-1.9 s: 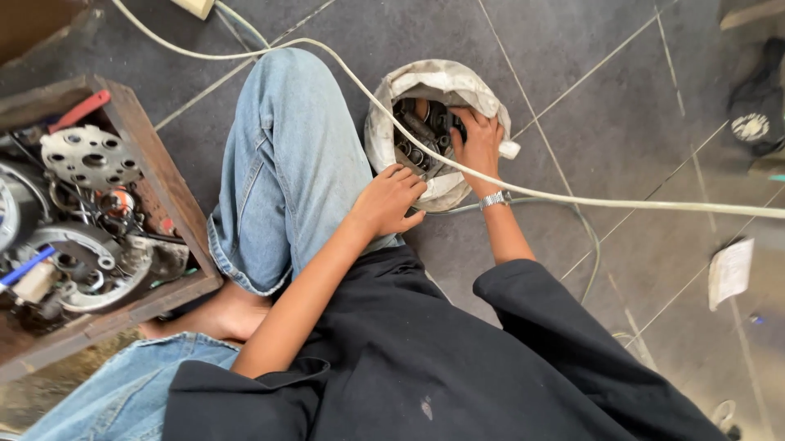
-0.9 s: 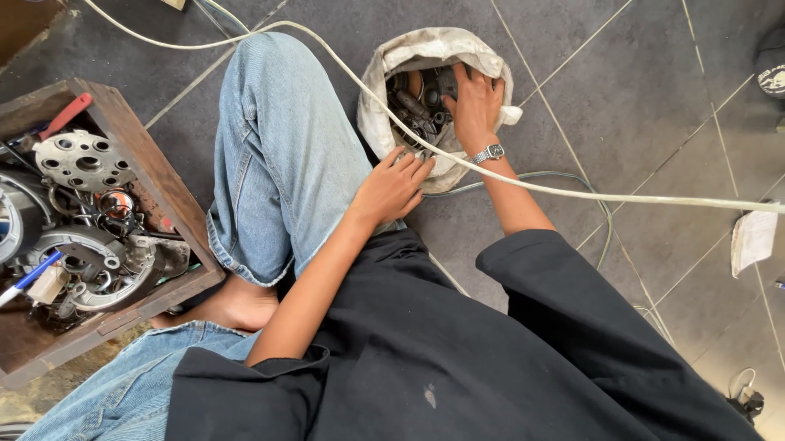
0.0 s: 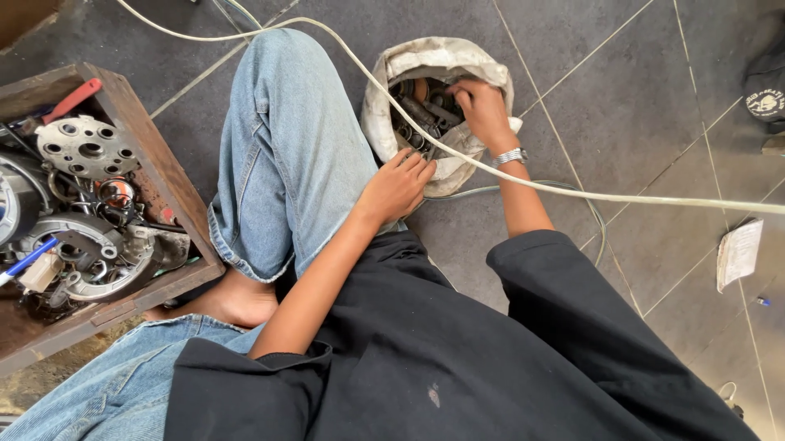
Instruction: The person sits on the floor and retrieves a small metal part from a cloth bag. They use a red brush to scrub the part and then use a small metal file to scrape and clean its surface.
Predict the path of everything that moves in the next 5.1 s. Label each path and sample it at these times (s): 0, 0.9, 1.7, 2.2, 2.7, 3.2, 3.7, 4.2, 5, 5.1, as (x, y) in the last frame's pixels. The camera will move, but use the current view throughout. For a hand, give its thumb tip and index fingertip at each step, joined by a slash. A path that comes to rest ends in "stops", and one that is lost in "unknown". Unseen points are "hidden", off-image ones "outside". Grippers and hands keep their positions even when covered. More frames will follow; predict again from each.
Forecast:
off-white cloth bag: (438, 115) (436, 111) (437, 107) (435, 110) (437, 107) (434, 114) (415, 110) (415, 110) (427, 107) (429, 103)
small metal ring bearing: hidden hidden hidden hidden hidden (454, 86) (459, 115) (479, 149) (514, 177) (519, 190)
left hand: (423, 187)/(431, 158) (417, 185)/(426, 159) (419, 184)/(426, 158) (430, 180)/(427, 156) (430, 177)/(426, 154) (425, 170)/(426, 152) (464, 147)/(444, 103) (479, 164)/(468, 136) (489, 164)/(521, 165) (489, 174)/(537, 182)
right hand: (460, 93)/(451, 92) (430, 70)/(446, 70) (424, 69)/(447, 65) (426, 64)/(440, 66) (428, 68)/(449, 62) (460, 87)/(464, 94) (496, 106)/(458, 122) (519, 141)/(483, 150) (523, 170)/(485, 107) (462, 183)/(467, 117)

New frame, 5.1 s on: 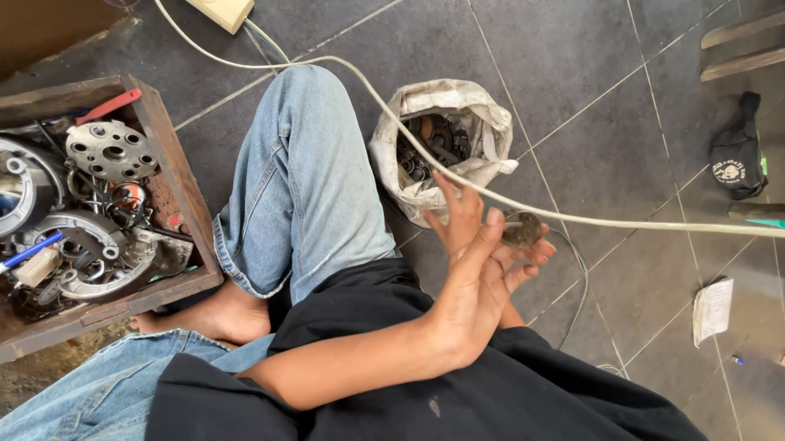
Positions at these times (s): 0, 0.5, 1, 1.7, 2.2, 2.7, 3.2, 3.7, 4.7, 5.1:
off-white cloth bag: (442, 149) (440, 143) (452, 103) (454, 26) (404, 74) stops
small metal ring bearing: (522, 230) (533, 261) (513, 264) (443, 290) outside outside outside outside outside outside
red wire brush: (108, 107) (108, 107) (108, 107) (108, 107) (108, 107) (112, 147) (155, 216) (171, 268) (203, 261) (172, 263)
left hand: (498, 214)/(538, 225) (494, 237)/(551, 267) (479, 233)/(532, 266) (400, 303)/(448, 297) outside outside outside outside outside outside
right hand: (465, 223)/(472, 165) (415, 213)/(419, 177) (426, 171)/(431, 131) (404, 107)/(445, 66) (180, 228)/(150, 206) (118, 159)/(87, 153) (93, 272)/(59, 267) (78, 318)/(75, 348) (118, 341)/(153, 329) (87, 359)/(92, 330)

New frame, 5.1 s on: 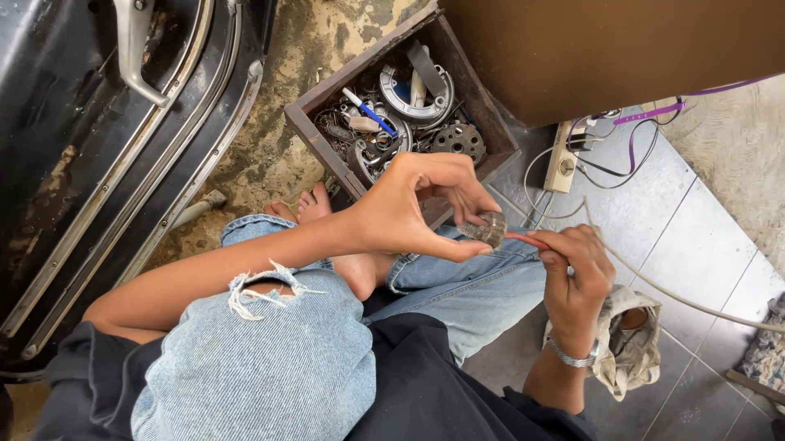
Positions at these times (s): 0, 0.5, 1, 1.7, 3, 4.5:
small metal ring bearing: (489, 229) (491, 229) (487, 233) (483, 216) (452, 181) (448, 142)
red wire brush: (520, 238) (527, 246) (527, 240) (538, 234) (512, 206) (503, 178)
left hand: (487, 253)/(489, 211) (487, 251)/(494, 213) (481, 252)/(489, 219) (480, 236)/(482, 198) (450, 183)/(454, 173) (439, 151)/(452, 114)
right hand: (541, 245)/(530, 229) (551, 241)/(531, 248) (539, 246)/(534, 231) (562, 223)/(562, 226) (545, 214)/(532, 217) (512, 198)/(499, 182)

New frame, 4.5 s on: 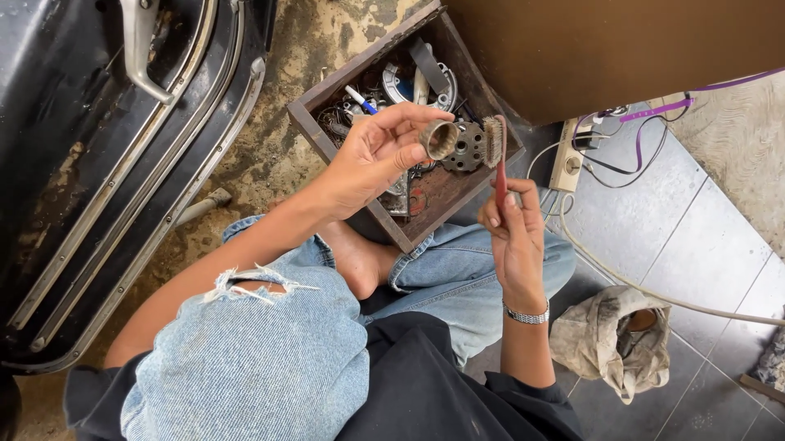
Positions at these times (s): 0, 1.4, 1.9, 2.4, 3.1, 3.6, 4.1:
small metal ring bearing: (440, 140) (439, 170) (439, 172) (443, 168) (439, 154) (435, 153) (445, 159)
red wire brush: (500, 175) (488, 176) (537, 160) (496, 185) (481, 168) (470, 183) (471, 181)
left hand: (431, 148)/(443, 111) (430, 173)/(447, 146) (431, 176)/(452, 143) (433, 191)/(433, 102) (439, 168)/(433, 128) (445, 174)/(432, 125) (450, 175)/(449, 139)
right hand: (509, 194)/(496, 179) (504, 178)/(511, 171) (552, 168)/(539, 169) (445, 185)/(456, 156) (495, 175)/(481, 158) (485, 192)/(481, 188) (485, 190)/(482, 187)

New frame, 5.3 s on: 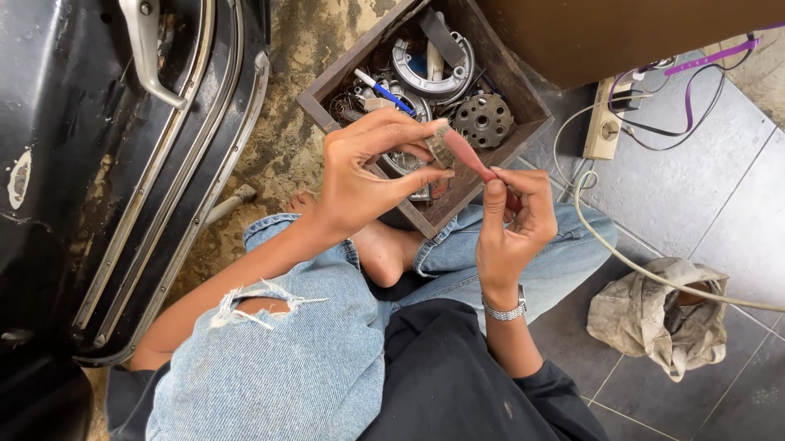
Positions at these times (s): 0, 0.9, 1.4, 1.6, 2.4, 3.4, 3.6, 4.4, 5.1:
small metal ring bearing: (440, 149) (444, 144) (444, 141) (453, 152) (450, 166) (460, 164) (454, 161) (449, 169) (444, 164)
red wire brush: (473, 160) (485, 185) (481, 179) (488, 184) (522, 184) (530, 160) (505, 190) (512, 189) (564, 140)
left hand: (450, 170)/(441, 126) (446, 166)/(439, 118) (434, 150)/(450, 126) (442, 159)/(457, 133) (453, 185)/(467, 142) (460, 184)/(460, 139) (453, 174)/(458, 140) (448, 179)/(449, 151) (442, 174)/(433, 151)
right hand: (494, 173)/(492, 172) (503, 193)/(502, 189) (491, 180)/(491, 178) (505, 182)/(507, 181) (538, 181)/(533, 175) (528, 181)/(522, 176) (512, 188)/(510, 188) (525, 191)/(515, 192) (545, 179)/(560, 160)

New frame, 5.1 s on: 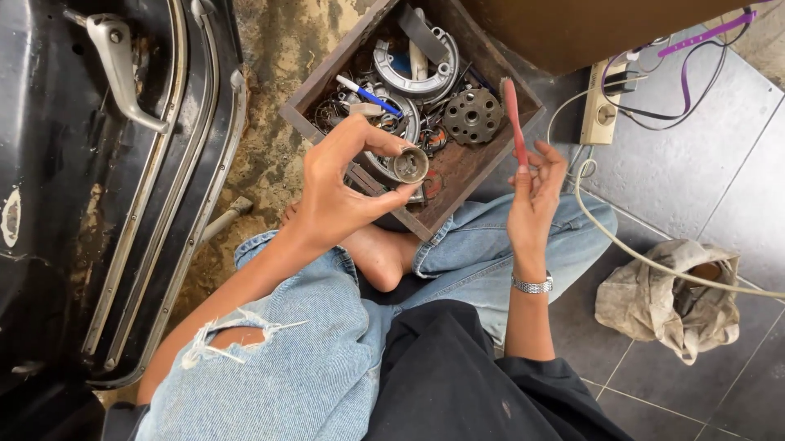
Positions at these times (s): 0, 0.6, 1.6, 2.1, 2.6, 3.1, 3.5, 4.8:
small metal ring bearing: (410, 164) (369, 134) (468, 197) (530, 249) (496, 221) (509, 242) (493, 242) (481, 233)
red wire brush: (516, 129) (465, 119) (473, 128) stops
small flat gray file: hidden hidden hidden hidden (606, 155) (590, 234) (544, 230) (579, 249)
left hand: (410, 173)/(396, 152) (387, 150)/(348, 124) (460, 233)/(485, 152) (500, 300)/(531, 209) (474, 278)/(505, 170) (484, 297)/(520, 205) (478, 284)/(500, 214) (467, 274)/(485, 202)
right hand: (526, 165)/(539, 145) (436, 166)/(454, 138) (405, 122)/(415, 100) (417, 168)/(418, 118) (626, 184)/(635, 141) (630, 255)/(578, 241) (542, 255)/(561, 206) (549, 258)/(571, 207)

